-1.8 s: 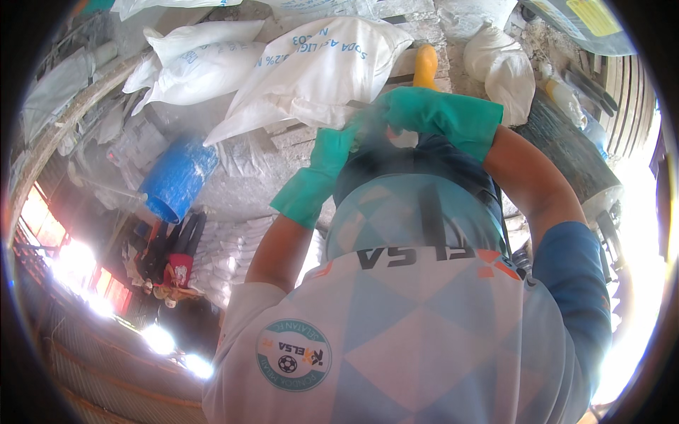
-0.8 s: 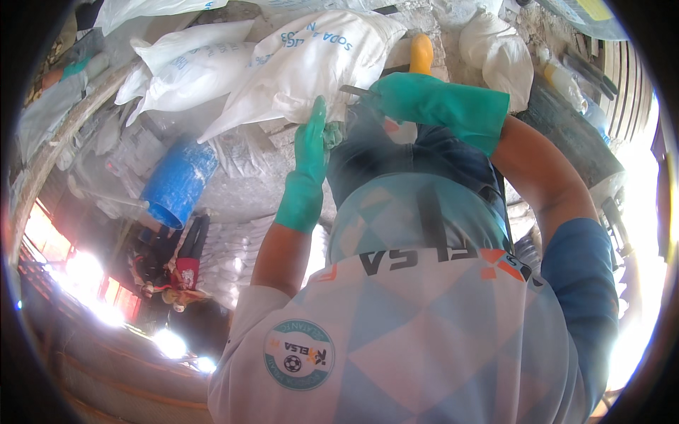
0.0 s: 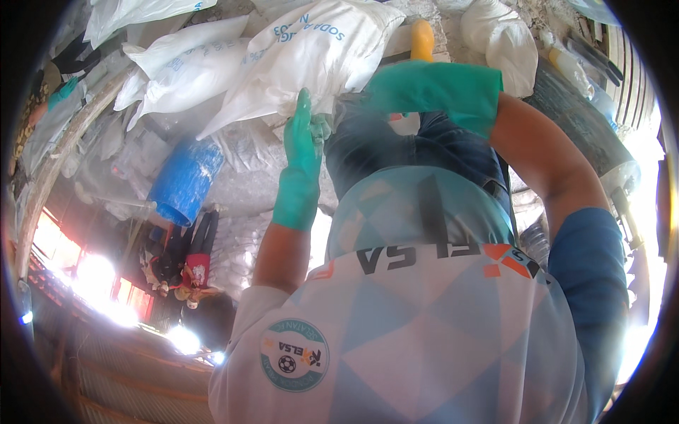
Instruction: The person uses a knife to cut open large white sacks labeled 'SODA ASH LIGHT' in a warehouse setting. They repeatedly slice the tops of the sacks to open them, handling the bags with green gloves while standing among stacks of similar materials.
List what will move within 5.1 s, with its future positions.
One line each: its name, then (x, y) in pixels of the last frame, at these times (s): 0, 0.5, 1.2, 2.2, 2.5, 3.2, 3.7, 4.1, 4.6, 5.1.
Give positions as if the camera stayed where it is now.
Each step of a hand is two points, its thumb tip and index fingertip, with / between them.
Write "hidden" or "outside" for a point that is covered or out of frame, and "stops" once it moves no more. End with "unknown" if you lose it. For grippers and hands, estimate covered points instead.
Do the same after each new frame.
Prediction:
large white soda ash sack: (308, 58) (311, 57) (312, 55) (315, 53) (316, 53) (306, 58) (291, 62) (290, 69) stops
small metal knife: (351, 96) (348, 82) (345, 92) (337, 87) (339, 95) (380, 64) (327, 80) (323, 94) (329, 101) (317, 85)
left hand: (309, 99)/(320, 102) (343, 88)/(350, 101) (336, 101)/(343, 102) (322, 96)/(333, 102) (322, 97)/(331, 104) (292, 98)/(313, 110) (311, 91)/(313, 96) (313, 103)/(325, 116) (310, 102)/(324, 111) (296, 106)/(316, 115)
right hand: (382, 103)/(387, 109) (357, 96)/(366, 99) (366, 107)/(369, 112) (349, 100)/(358, 105) (351, 114)/(362, 115) (397, 75)/(401, 85) (346, 96)/(355, 97) (341, 104)/(355, 107) (342, 116)/(351, 115) (328, 98)/(345, 105)

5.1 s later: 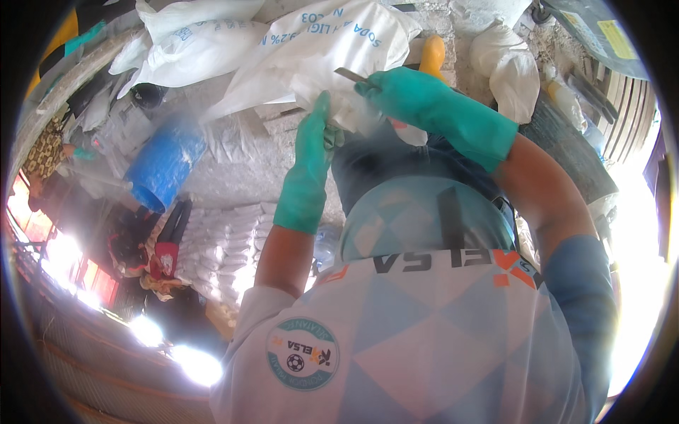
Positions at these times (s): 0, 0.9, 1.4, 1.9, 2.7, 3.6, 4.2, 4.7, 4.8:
small metal knife: (352, 76) (342, 92) (358, 65) (340, 73) (341, 91) (334, 85) (342, 97) (338, 73) (335, 78)
left hand: (322, 95)/(339, 109) (329, 96)/(340, 106) (289, 99)/(319, 108) (319, 81)/(324, 98) (323, 96)/(338, 110) (321, 100)/(339, 119) (317, 102)/(333, 121) (280, 97)/(319, 104) (282, 83)/(316, 88)
right hand: (364, 91)/(374, 103) (353, 117)/(358, 112) (377, 78)/(375, 80) (348, 90)/(355, 94) (351, 103)/(359, 106) (348, 95)/(353, 98) (353, 106)/(364, 111) (343, 86)/(360, 98) (348, 94)/(354, 97)

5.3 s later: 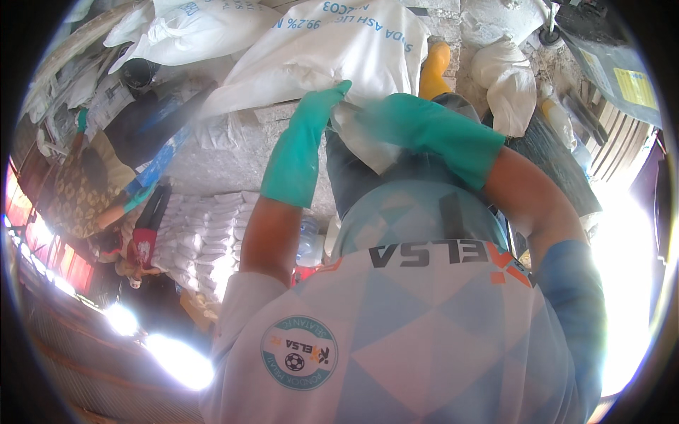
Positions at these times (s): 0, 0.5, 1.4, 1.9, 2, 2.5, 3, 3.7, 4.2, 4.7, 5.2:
large white soda ash sack: (337, 59) (334, 65) (335, 64) (338, 66) (335, 67) (334, 65) (333, 65) (335, 64) (300, 48) (305, 58) (316, 57)
small metal knife: (352, 105) (360, 69) (350, 89) (362, 98) (363, 91) (350, 88) (347, 93) (360, 70) (334, 52) (329, 61) (326, 105)
left hand: (347, 83)/(346, 89) (333, 91)/(344, 85) (340, 96)/(350, 101) (340, 97)/(351, 103) (337, 100)/(349, 103) (339, 101)/(348, 100) (339, 97)/(350, 110) (288, 85)/(331, 91) (310, 47)/(324, 63) (316, 78)/(331, 100) (324, 69)/(340, 85)
right hand: (373, 125)/(372, 118) (370, 85)/(380, 105) (365, 107)/(364, 104) (372, 116)/(376, 115) (380, 112)/(379, 108) (366, 111)/(366, 108) (355, 114)/(357, 118) (363, 85)/(374, 102) (334, 66)/(348, 86) (335, 78)/(351, 84) (340, 108)/(347, 107)

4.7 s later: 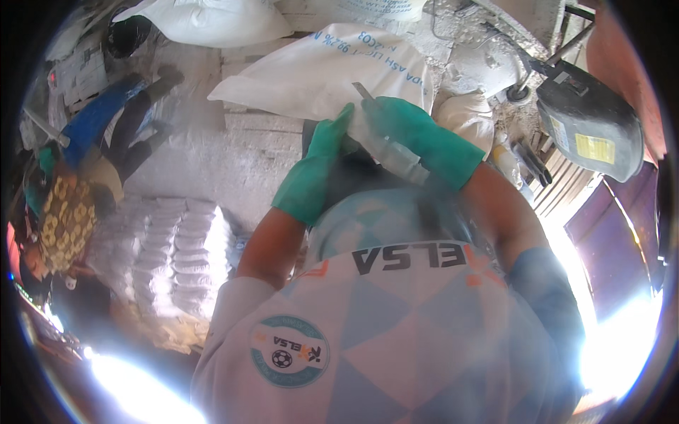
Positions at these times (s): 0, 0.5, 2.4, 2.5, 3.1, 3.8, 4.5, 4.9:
large white soda ash sack: (342, 83) (356, 86) (352, 108) (352, 107) (357, 106) (355, 111) stops
small metal knife: (364, 92) (354, 133) (367, 127) (364, 126) (369, 124) (367, 145) (357, 129) (362, 133)
left hand: (350, 106)/(351, 128) (359, 99)/(366, 117) (361, 127)/(362, 144) (359, 127)/(361, 142) (343, 127)/(349, 131) (334, 126)/(343, 136) (349, 136)/(348, 164) (355, 135)/(355, 164)
right hand: (368, 111)/(374, 118) (371, 139)/(370, 138) (379, 146)/(379, 142) (377, 145)/(378, 142) (380, 144)/(381, 142) (374, 161)/(377, 159) (367, 138)/(371, 142) (373, 148)/(374, 150)

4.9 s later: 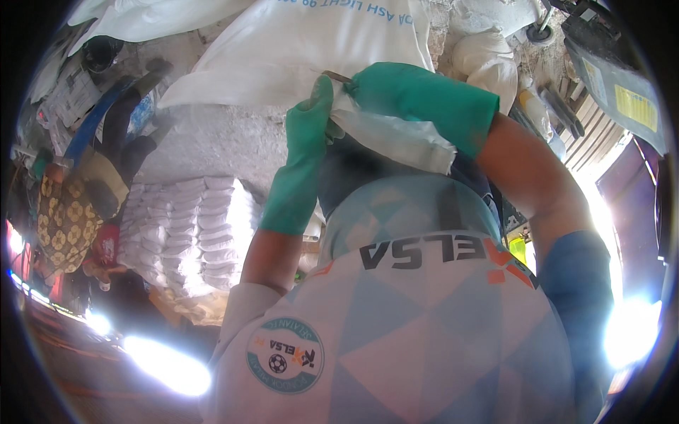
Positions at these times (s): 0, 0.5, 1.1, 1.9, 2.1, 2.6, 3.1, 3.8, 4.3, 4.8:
small metal knife: (338, 77) (348, 57) (334, 55) (325, 76) (332, 78) (322, 72) (330, 82) (323, 55) (346, 53) (306, 37)
left hand: (324, 80)/(335, 116) (287, 86)/(315, 95) (307, 66)/(318, 93) (307, 67)/(319, 94) (294, 74)/(312, 95) (303, 75)/(319, 104) (301, 76)/(315, 102) (260, 65)/(289, 68) (294, 66)/(300, 71) (292, 81)/(305, 85)
right hand: (353, 93)/(359, 96) (356, 72)/(367, 78) (344, 70)/(354, 78) (336, 87)/(347, 88) (344, 89)/(356, 89) (331, 81)/(343, 85) (339, 93)/(351, 94) (328, 69)/(340, 77) (348, 74)/(356, 91) (311, 56)/(319, 64)

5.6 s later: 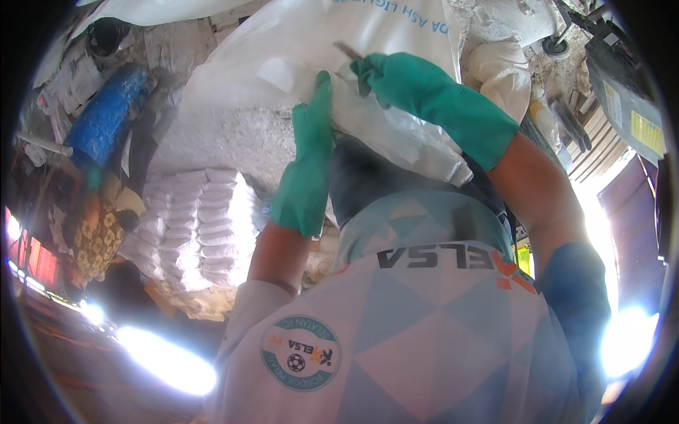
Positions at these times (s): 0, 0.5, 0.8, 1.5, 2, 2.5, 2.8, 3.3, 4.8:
small metal knife: (349, 52) (346, 73) (342, 75) (338, 65) (344, 83) (339, 36) (320, 60) (317, 61) (304, 62)
left hand: (325, 82)/(320, 77) (328, 82)/(325, 82) (324, 77)/(337, 81) (325, 81)/(330, 81) (326, 92)/(333, 106) (271, 85)/(289, 91) (297, 64)/(291, 85) (306, 81)/(320, 99) (279, 62)/(263, 87)
right hand: (361, 70)/(368, 86) (359, 87)/(368, 91) (353, 99)/(356, 98) (356, 85)/(361, 88) (356, 90)/(368, 91) (343, 59)/(346, 75) (329, 73)/(321, 86) (334, 75)/(345, 81) (314, 77)/(314, 91)

